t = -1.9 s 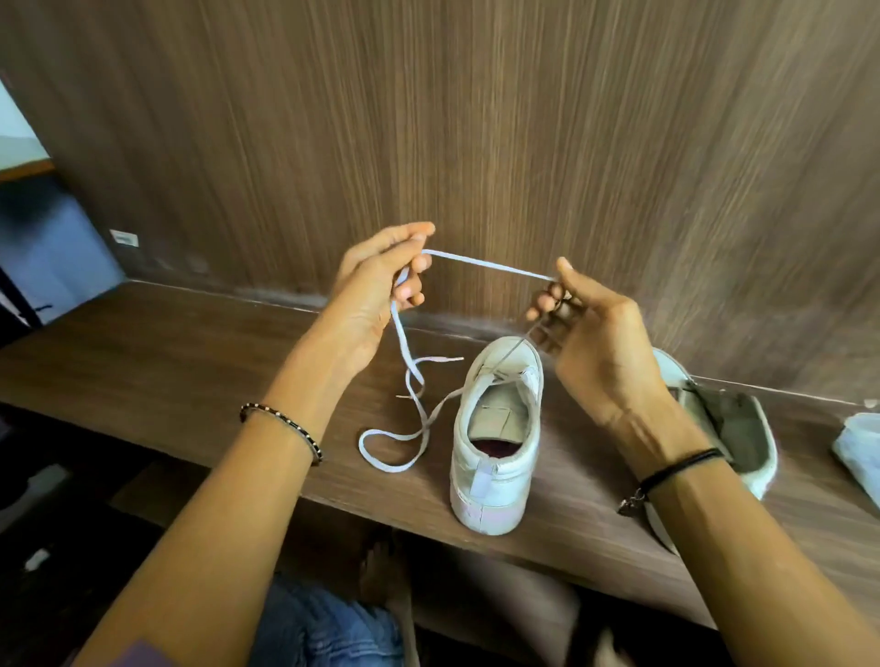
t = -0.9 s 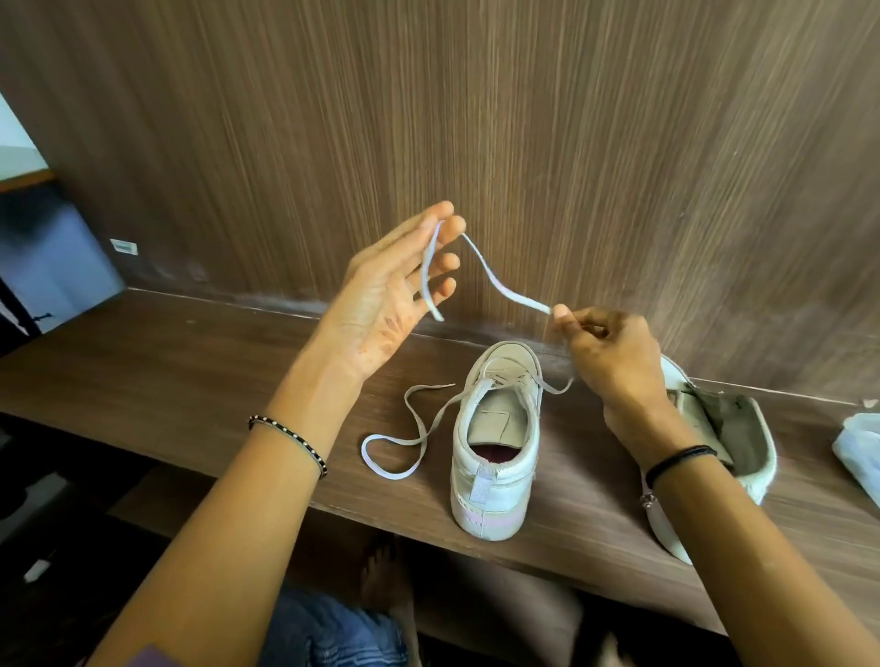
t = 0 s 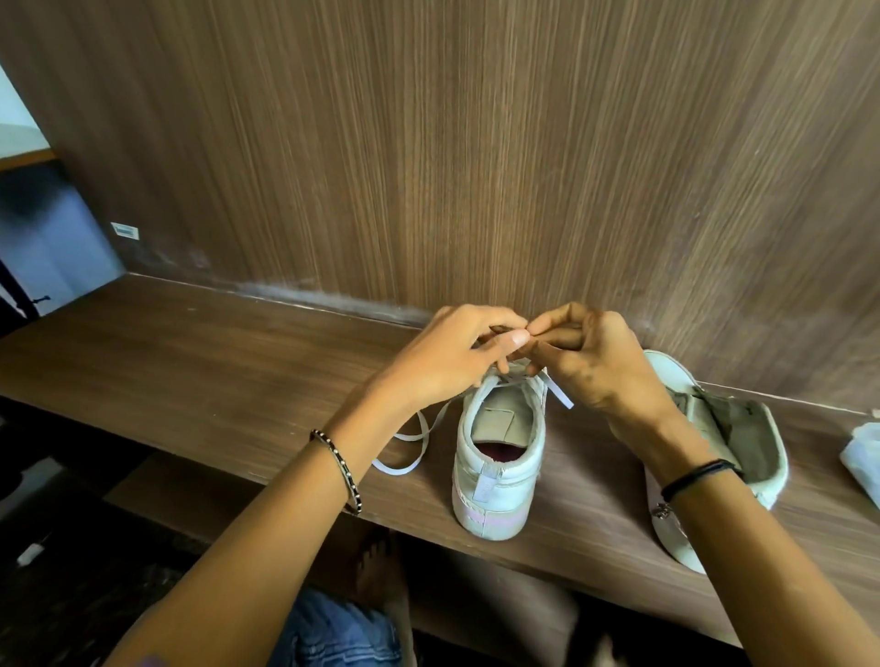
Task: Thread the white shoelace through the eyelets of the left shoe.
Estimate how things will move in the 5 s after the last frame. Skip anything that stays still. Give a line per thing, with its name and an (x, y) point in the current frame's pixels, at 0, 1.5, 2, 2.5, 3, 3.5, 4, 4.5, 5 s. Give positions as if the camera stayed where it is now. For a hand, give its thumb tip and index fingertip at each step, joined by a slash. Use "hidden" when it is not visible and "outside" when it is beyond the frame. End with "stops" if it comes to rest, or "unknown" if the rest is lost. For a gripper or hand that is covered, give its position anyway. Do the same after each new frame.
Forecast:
white shoelace: (529, 360) (516, 383) (512, 381) (513, 381) (576, 375) (550, 382) (557, 399) (602, 364) (523, 386)
left hand: (520, 335)/(533, 331) (533, 384)/(531, 388) (521, 383)/(528, 385) (519, 384)/(531, 378) (501, 407)/(465, 376) (496, 397)/(506, 383) (500, 397)/(506, 381) (493, 392)/(503, 379) (510, 392)/(513, 377)
right hand: (516, 341)/(528, 336) (553, 394)/(538, 392) (545, 397)/(539, 397) (539, 395)/(541, 402) (672, 310)/(683, 308) (563, 349)/(601, 390) (561, 380)/(564, 398) (642, 294)/(638, 299) (543, 403)/(530, 388)

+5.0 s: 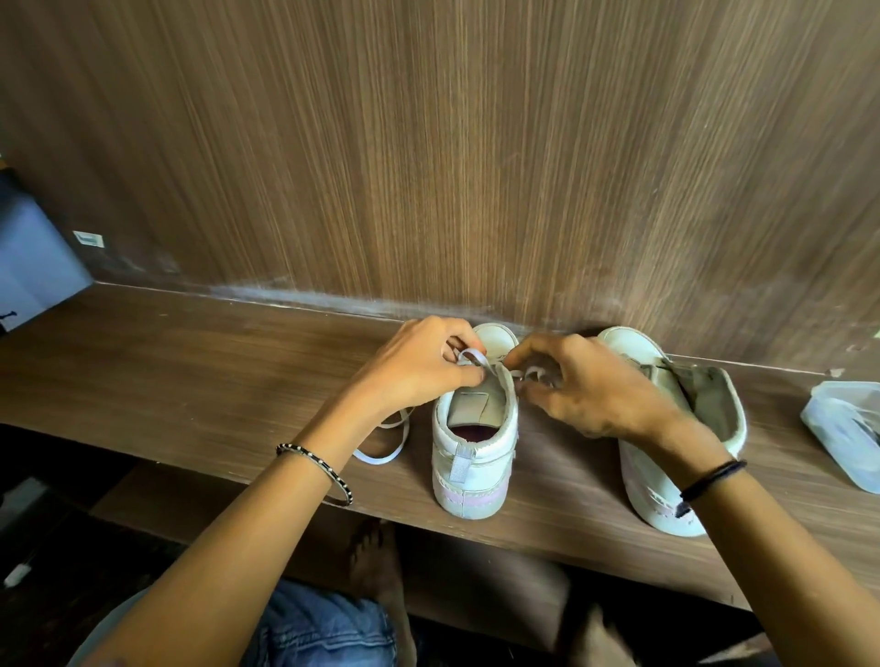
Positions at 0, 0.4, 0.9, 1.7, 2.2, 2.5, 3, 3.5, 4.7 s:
white shoelace: (495, 369) (527, 427) (539, 432) (517, 385) (501, 374) (494, 371) (498, 371) (496, 368) (492, 305)
left hand: (483, 375)/(485, 360) (486, 383)/(491, 364) (492, 376)/(484, 381) (461, 351)/(474, 358) (459, 360)/(455, 374) (456, 365)/(460, 373) (462, 356)/(451, 376) (462, 341)/(464, 352) (488, 242)/(478, 266)
right hand: (515, 384)/(503, 370) (512, 372)/(497, 361) (513, 355)/(516, 387) (523, 370)/(522, 379) (509, 393)/(500, 372) (506, 374)/(501, 376) (522, 375)/(522, 381) (517, 342)/(523, 365) (531, 307)/(549, 347)

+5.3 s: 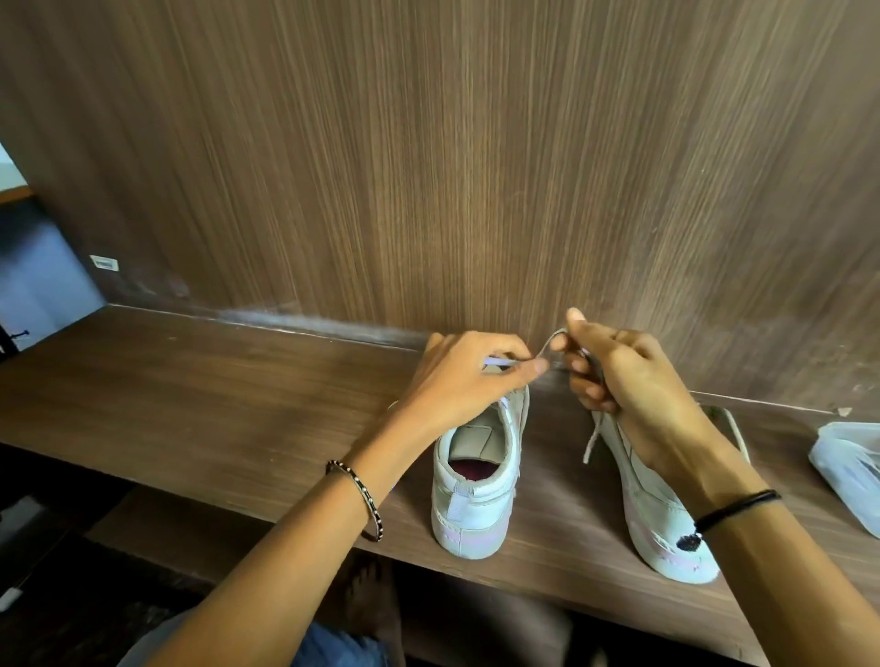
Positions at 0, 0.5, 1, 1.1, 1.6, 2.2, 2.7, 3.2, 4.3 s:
white shoelace: (529, 358) (508, 344) (494, 379) (494, 377) (459, 363) (455, 394) (459, 406) (460, 397) (452, 396)
left hand: (545, 358)/(530, 375) (491, 346)/(471, 382) (479, 385)/(460, 397) (486, 400)/(467, 403) (468, 401)/(418, 418) (440, 392)/(449, 400) stops
right hand: (568, 310)/(551, 349) (585, 327)/(570, 323) (512, 338)/(510, 362) (504, 339)/(506, 365) (455, 366)/(453, 374) (467, 402)/(467, 405) (467, 414)/(464, 408) (470, 399)/(472, 400) (461, 418)/(465, 414)

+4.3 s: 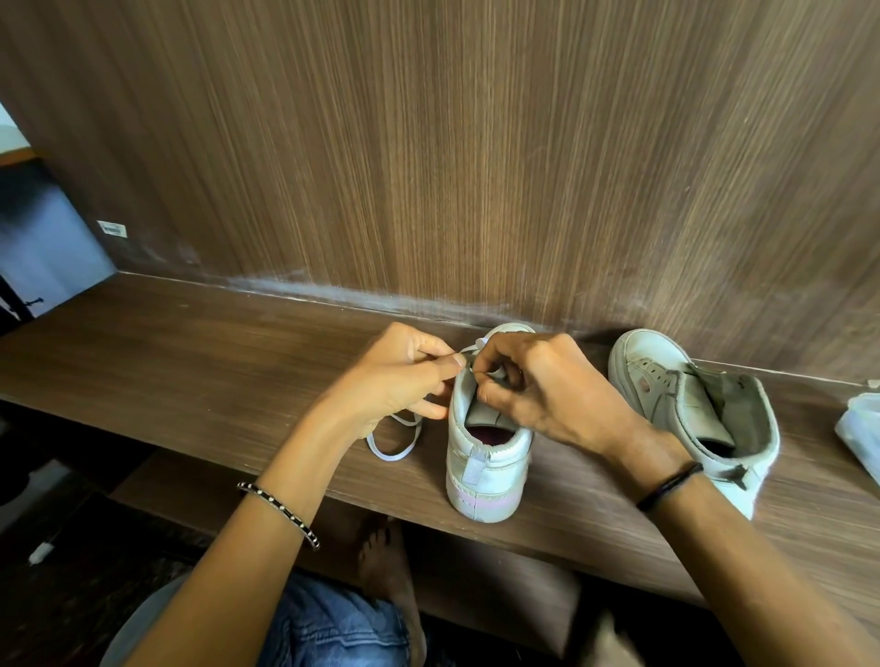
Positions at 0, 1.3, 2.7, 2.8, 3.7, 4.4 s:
white shoelace: (469, 363) (471, 361) (421, 341) (425, 358) (429, 419) (434, 417)
left hand: (460, 360)/(469, 365) (469, 357)/(463, 366) (389, 261)/(392, 285) (420, 279)/(413, 309) (461, 367)/(467, 364) (474, 353)/(462, 373)
right hand: (478, 385)/(483, 381) (494, 388)/(522, 354) (495, 385)/(519, 353) (495, 384)/(519, 354) (485, 373)/(488, 360) (481, 368)/(483, 379)

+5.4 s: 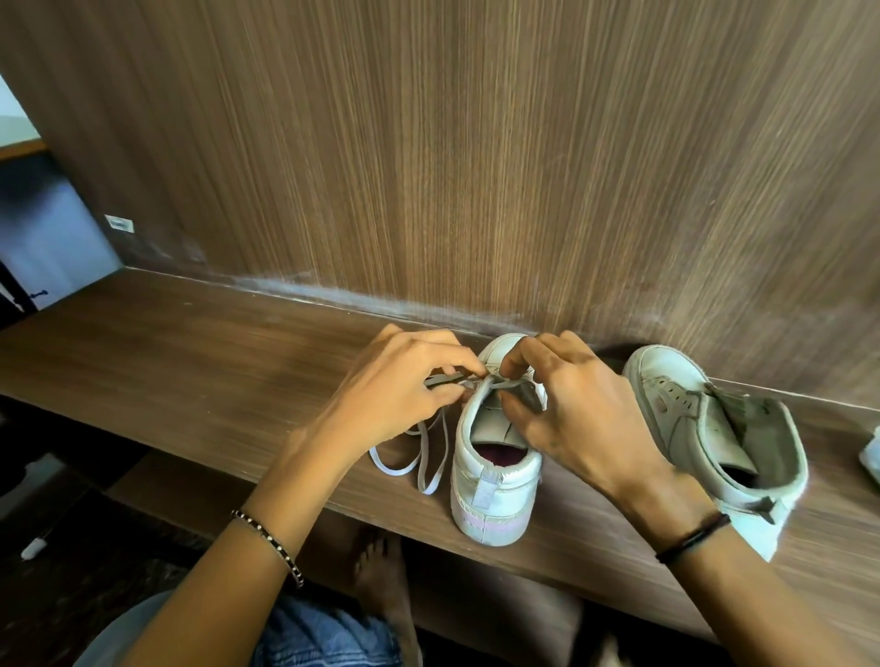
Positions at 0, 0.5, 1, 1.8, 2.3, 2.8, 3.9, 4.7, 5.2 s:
white shoelace: (443, 399) (443, 407) (447, 410) (441, 414) (441, 419) (444, 416) (438, 400) (440, 323) (425, 272)
left hand: (462, 391)/(484, 370) (475, 379)/(488, 373) (485, 376)/(474, 391) (493, 370)/(487, 391) (482, 371)/(471, 377) (483, 378)/(478, 394) (451, 399)/(462, 363) (445, 260)/(436, 300) (409, 242)/(432, 252)
right hand: (502, 398)/(508, 375) (492, 397)/(501, 384) (500, 387)/(496, 385) (515, 383)/(533, 383) (507, 386)/(508, 380) (491, 390)/(496, 383) (511, 401)/(537, 389) (491, 317)/(490, 303) (502, 307)/(537, 286)

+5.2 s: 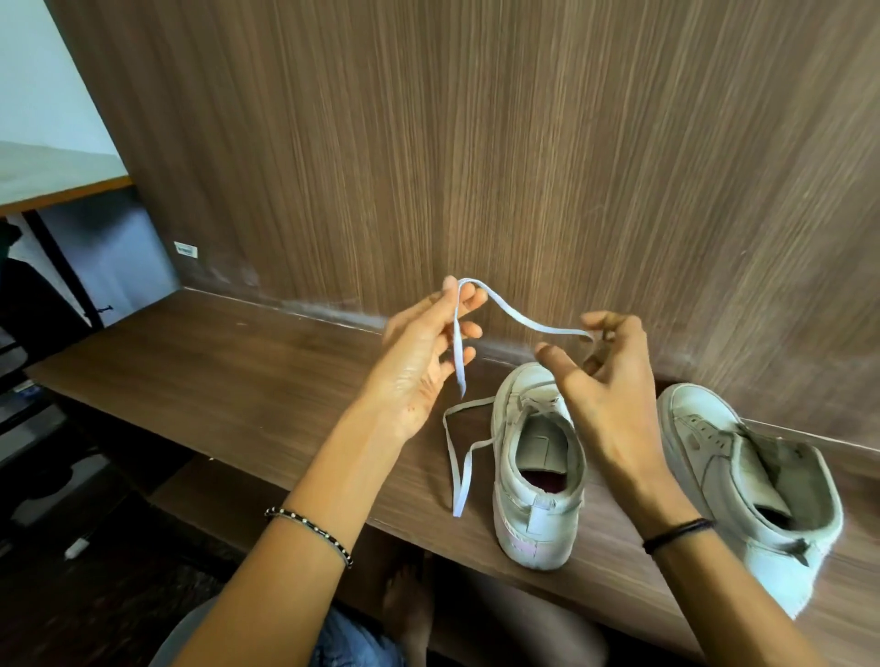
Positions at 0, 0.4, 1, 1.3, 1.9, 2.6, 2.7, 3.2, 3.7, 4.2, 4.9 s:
white shoelace: (474, 309) (494, 369) (540, 392) (557, 382) (540, 405) (533, 398) (545, 398) (553, 420) (567, 424) (569, 417) (551, 420)
left hand: (462, 283)/(482, 292) (481, 286)/(504, 288) (516, 346)/(527, 292) (545, 366)/(557, 353) (558, 368)/(566, 364) (542, 384)/(545, 395) (546, 391)/(547, 403) (552, 421)/(553, 429) (566, 412)/(566, 418) (565, 435)/(551, 440) (559, 437)/(551, 375)
right hand: (543, 343)/(576, 325) (492, 372)/(494, 361) (545, 356)/(543, 351) (557, 359)/(557, 358) (563, 362)/(569, 358) (556, 377)/(557, 376) (554, 391)/(552, 392) (576, 428)/(571, 427) (588, 436)/(580, 426) (565, 425)/(561, 425) (584, 401)/(586, 415)

